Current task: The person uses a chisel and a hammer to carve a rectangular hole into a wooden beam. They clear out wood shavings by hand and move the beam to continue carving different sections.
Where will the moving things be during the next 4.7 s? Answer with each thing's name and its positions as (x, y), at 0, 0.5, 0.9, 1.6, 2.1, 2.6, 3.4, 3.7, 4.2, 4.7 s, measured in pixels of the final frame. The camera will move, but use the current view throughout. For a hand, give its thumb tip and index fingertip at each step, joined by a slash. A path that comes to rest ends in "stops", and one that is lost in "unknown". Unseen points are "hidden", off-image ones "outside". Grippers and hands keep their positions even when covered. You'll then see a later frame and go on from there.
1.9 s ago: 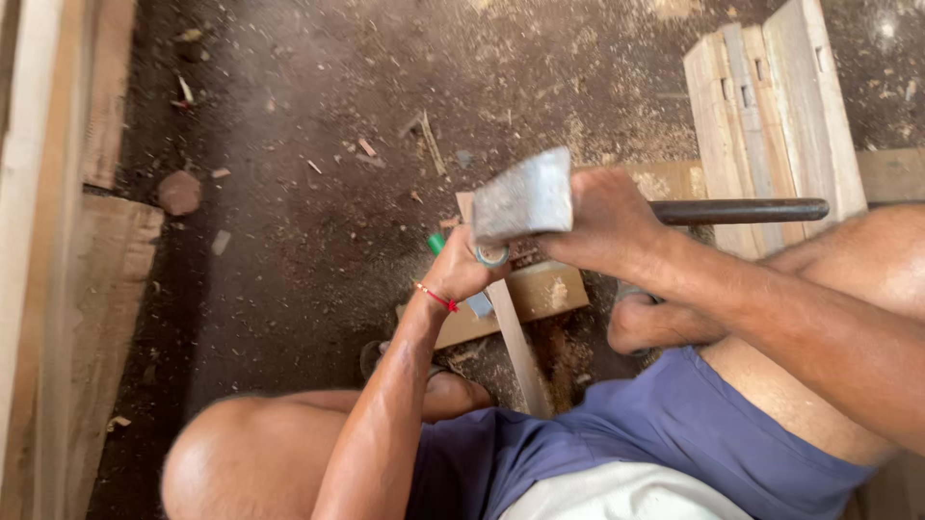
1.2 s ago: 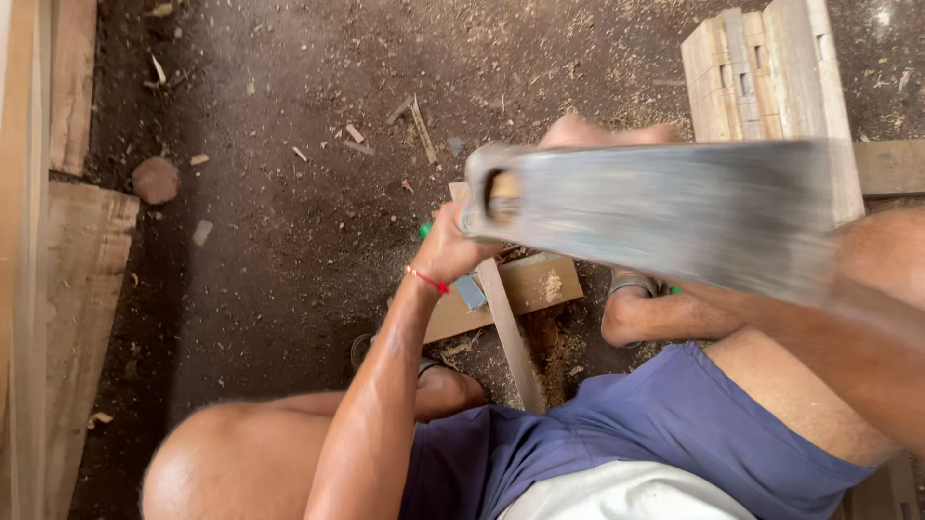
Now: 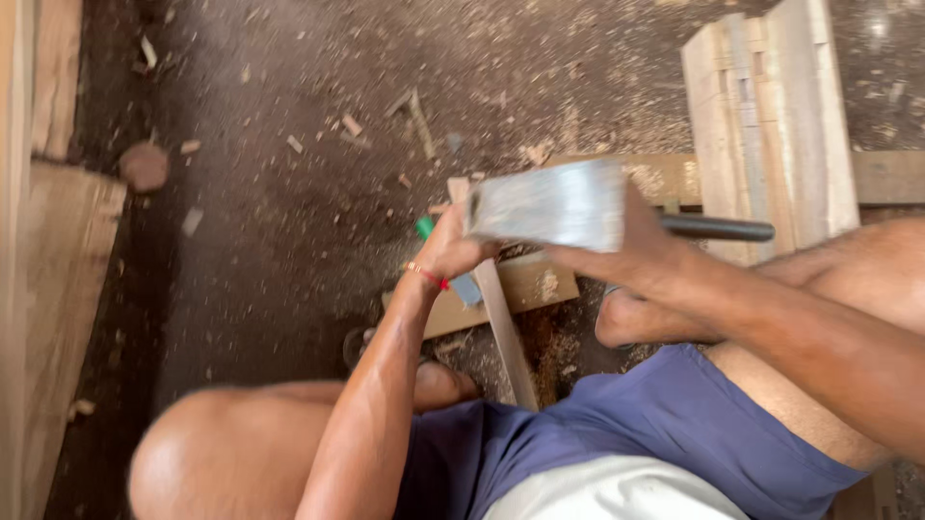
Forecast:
adze-shaped metal hammer with dark wooden handle: (556, 207) (590, 242) (656, 280) (627, 288) (622, 285) (626, 300) (591, 262) (577, 248) (527, 235) (547, 215)
green-handled chisel with narrow blade: (470, 224) (468, 220) (404, 168) (403, 188) (421, 202) (429, 208) (471, 235) (468, 232) (467, 232) (470, 215)
left hand: (500, 244)/(499, 201) (503, 228)/(488, 218) (463, 152)/(441, 157) (435, 199)/(422, 180) (449, 217)/(437, 197) (453, 227)/(446, 209) (498, 253)/(496, 224) (502, 253)/(499, 213) (506, 244)/(501, 219) (499, 242)/(493, 214)
right hand: (523, 222)/(518, 216) (527, 268)/(528, 251) (546, 301)/(567, 296) (532, 312)/(551, 304) (534, 312)/(569, 296) (536, 336)/(556, 319) (582, 283)/(536, 233) (584, 277)/(548, 238) (519, 236)/(531, 213) (518, 225)/(523, 212)

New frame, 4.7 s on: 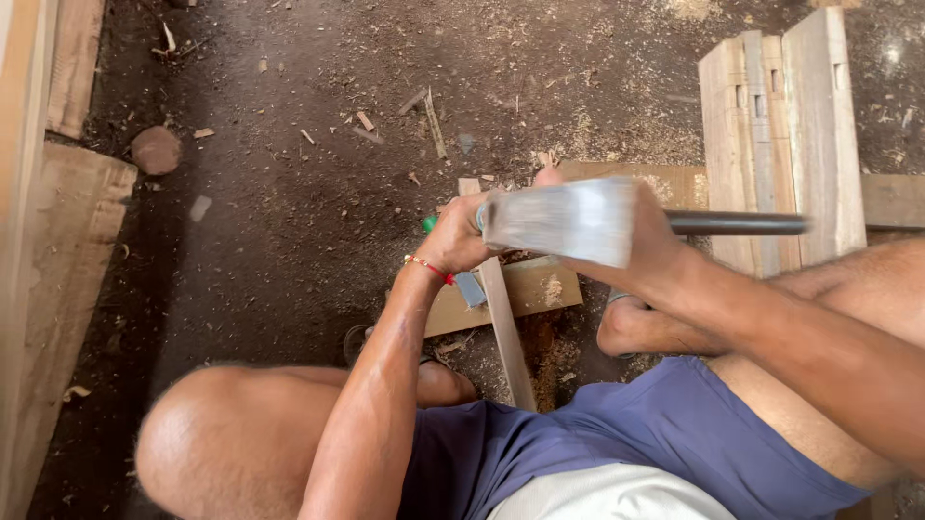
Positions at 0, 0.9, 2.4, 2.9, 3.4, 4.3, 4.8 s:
adze-shaped metal hammer with dark wooden handle: (567, 221) (642, 298) (610, 322) (607, 331) (607, 347) (539, 224) (496, 238)
green-handled chisel with narrow blade: (483, 218) (495, 240) (422, 210) (424, 211) (424, 216) hidden hidden
left hand: (511, 246)/(506, 218) (512, 249)/(513, 239) (427, 225)/(405, 202) (433, 228)/(412, 204) (438, 232)/(412, 214) (477, 239)/(448, 195) (451, 223)/(476, 209)
right hand: (537, 230)/(542, 217) (541, 327)/(561, 310) (538, 347)/(552, 333) (546, 365)/(546, 343) (554, 371)/(545, 343) (532, 229)/(499, 197) (506, 228)/(517, 208)

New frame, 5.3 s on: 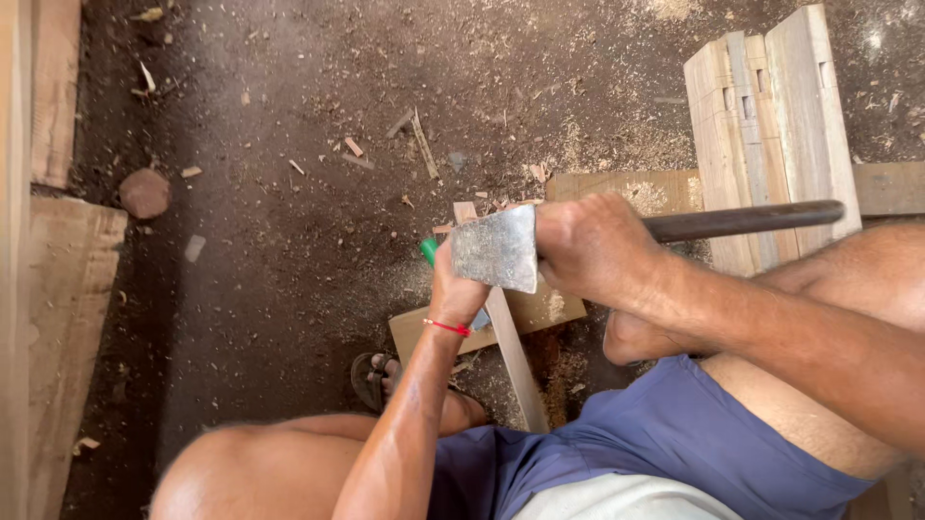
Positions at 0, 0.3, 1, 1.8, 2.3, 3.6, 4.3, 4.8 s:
adze-shaped metal hammer with dark wooden handle: (500, 248) (552, 266) (794, 152) (755, 177) (758, 180) (721, 110) (715, 115) (675, 136)
green-handled chisel with narrow blade: hidden hidden (443, 202) (565, 197) (568, 200) (574, 186) (595, 184) (584, 191)
left hand: (503, 248)/(495, 229) (509, 253)/(500, 232) (500, 190)/(475, 198) (593, 231)/(590, 170) (594, 234)/(592, 185) (596, 224)/(588, 153) (610, 223)/(613, 167) (603, 223)/(613, 161)
right hand: (525, 244)/(522, 234) (540, 262)/(547, 240) (603, 227)/(626, 235) (808, 105)/(855, 128) (769, 103)/(824, 115) (667, 171)/(681, 179) (656, 182)/(668, 177) (641, 197)/(646, 185)

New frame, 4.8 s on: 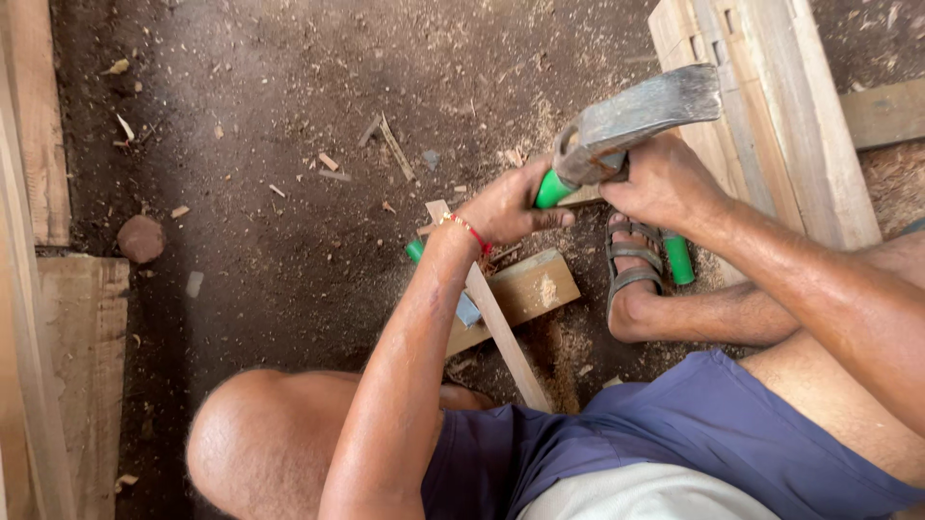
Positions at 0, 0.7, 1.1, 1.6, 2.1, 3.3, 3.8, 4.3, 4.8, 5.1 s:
adze-shaped metal hammer with dark wooden handle: (636, 118) (647, 131) (584, 189) (522, 233) (531, 260) (689, 107) (699, 94) (693, 82) (688, 74) (692, 81)
green-handled chisel with narrow blade: (551, 189) (493, 215) (459, 237) hidden hidden (374, 284) stops
green-handled chisel with wide blade: (445, 285) (445, 285) (445, 285) (445, 285) (445, 285) (445, 285) (440, 282) (377, 214) (431, 246) (433, 252)
left hand: (576, 218)/(576, 153) (539, 237)/(540, 179) (512, 257)/(513, 206) (509, 260)/(505, 210) (493, 271)/(493, 236) (382, 286)/(348, 255) (441, 260)/(402, 251) (429, 191)/(404, 162) (489, 235)/(477, 198) (492, 248)/(490, 219)
right hand: (613, 185)/(617, 171) (556, 215)/(542, 185) (529, 236)/(516, 222) (515, 240)/(506, 231) (508, 264)/(524, 242) (598, 124)/(621, 124) (598, 118)/(620, 114) (592, 116)/(607, 107) (589, 116)/(606, 112) (591, 123)/(609, 113)

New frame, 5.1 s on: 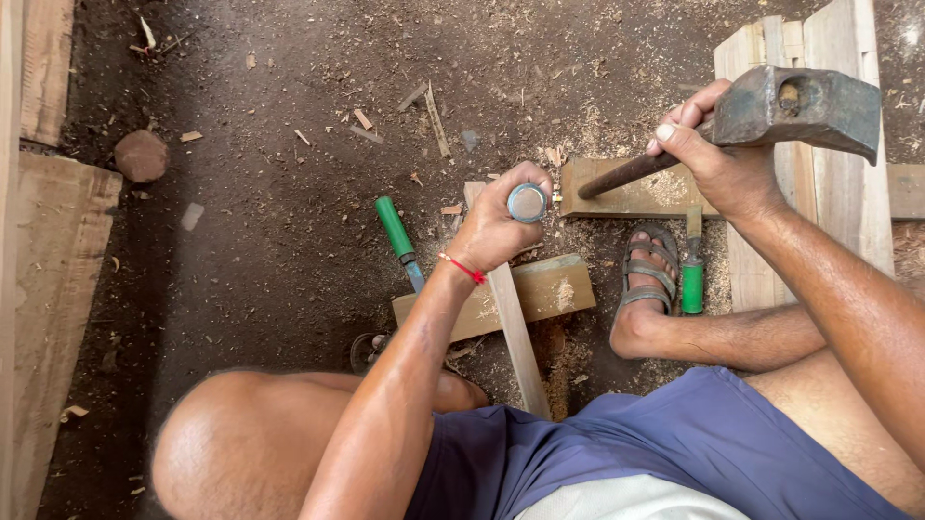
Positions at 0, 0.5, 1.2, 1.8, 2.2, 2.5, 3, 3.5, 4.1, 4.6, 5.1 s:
adze-shaped metal hammer with dark wooden handle: (778, 110) (784, 101) (784, 100) (780, 103) (776, 107) (776, 107) (775, 107) (771, 110) (748, 120) (685, 149) (595, 197)
green-handled chisel with wide blade: (525, 205) (528, 220) (531, 228) (534, 224) (534, 223) (533, 224) (533, 222) (537, 231) (532, 231) (531, 232) (521, 228)
left hand: (538, 231)/(546, 201) (541, 251)/(557, 220) (540, 256)/(560, 228) (542, 255)/(561, 224) (543, 253)/(560, 224) (545, 254)/(561, 224) (544, 254)/(557, 223) (539, 260)/(562, 227) (542, 258)/(557, 228) (540, 256)/(558, 225) (542, 254)/(562, 209)
right hand: (667, 130)/(687, 124) (674, 122)/(694, 122) (674, 124)/(692, 118) (672, 125)/(691, 118) (667, 128)/(687, 122) (666, 127)/(686, 122) (665, 128)/(685, 122) (661, 131)/(680, 124) (627, 147)/(644, 145) (592, 202)/(601, 172) (586, 223)/(569, 199)

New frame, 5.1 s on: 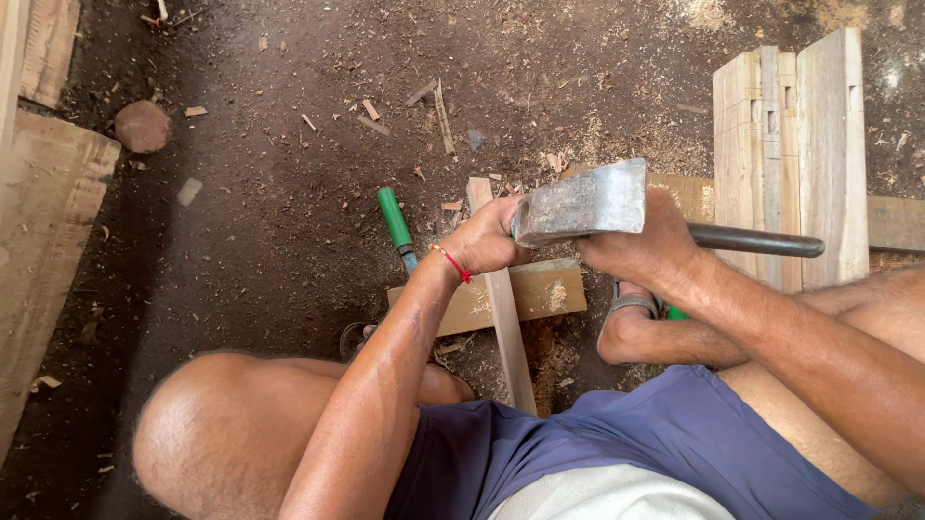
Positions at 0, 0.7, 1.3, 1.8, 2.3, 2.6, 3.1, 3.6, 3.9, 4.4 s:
adze-shaped metal hammer with dark wooden handle: (590, 204) (586, 196) (624, 202) (539, 239) (681, 197) (747, 137) (751, 134) (728, 146) (713, 152) (682, 170)
green-handled chisel with wide blade: (517, 227) (519, 234) (517, 231) (522, 221) (527, 210) (546, 222) (544, 229) (543, 230) (541, 228) (534, 222)
left hand: (533, 257)/(556, 214) (542, 257)/(553, 228) (540, 260)/(547, 231) (531, 265)/(535, 233) (565, 241)/(554, 210) (574, 252)/(569, 223) (551, 259)/(566, 233) (549, 259)/(565, 232) (548, 257)/(564, 228) (542, 254)/(567, 221)
right hand: (579, 228)/(565, 204) (590, 229)/(588, 220) (572, 230)/(576, 220) (547, 243)/(560, 231) (585, 205)/(589, 184) (609, 193)/(624, 196) (612, 191)/(628, 197) (598, 204)/(619, 195) (589, 214)/(608, 194) (578, 232)/(589, 206)

